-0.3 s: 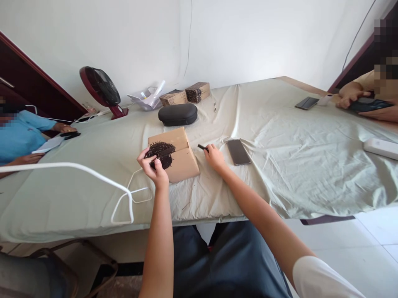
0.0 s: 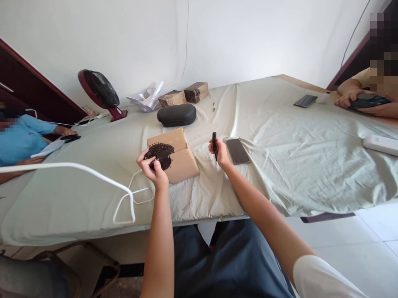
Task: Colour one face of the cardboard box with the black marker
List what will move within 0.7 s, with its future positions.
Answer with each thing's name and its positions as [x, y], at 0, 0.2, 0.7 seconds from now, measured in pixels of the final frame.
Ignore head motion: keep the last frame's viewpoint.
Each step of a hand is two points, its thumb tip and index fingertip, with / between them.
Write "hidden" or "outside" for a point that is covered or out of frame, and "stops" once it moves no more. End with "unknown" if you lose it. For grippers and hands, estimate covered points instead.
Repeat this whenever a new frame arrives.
black marker cap: [214, 137] [213, 137] [216, 147]
right hand: [217, 139]/[209, 143] [217, 139]/[210, 144] [214, 138]/[215, 151]

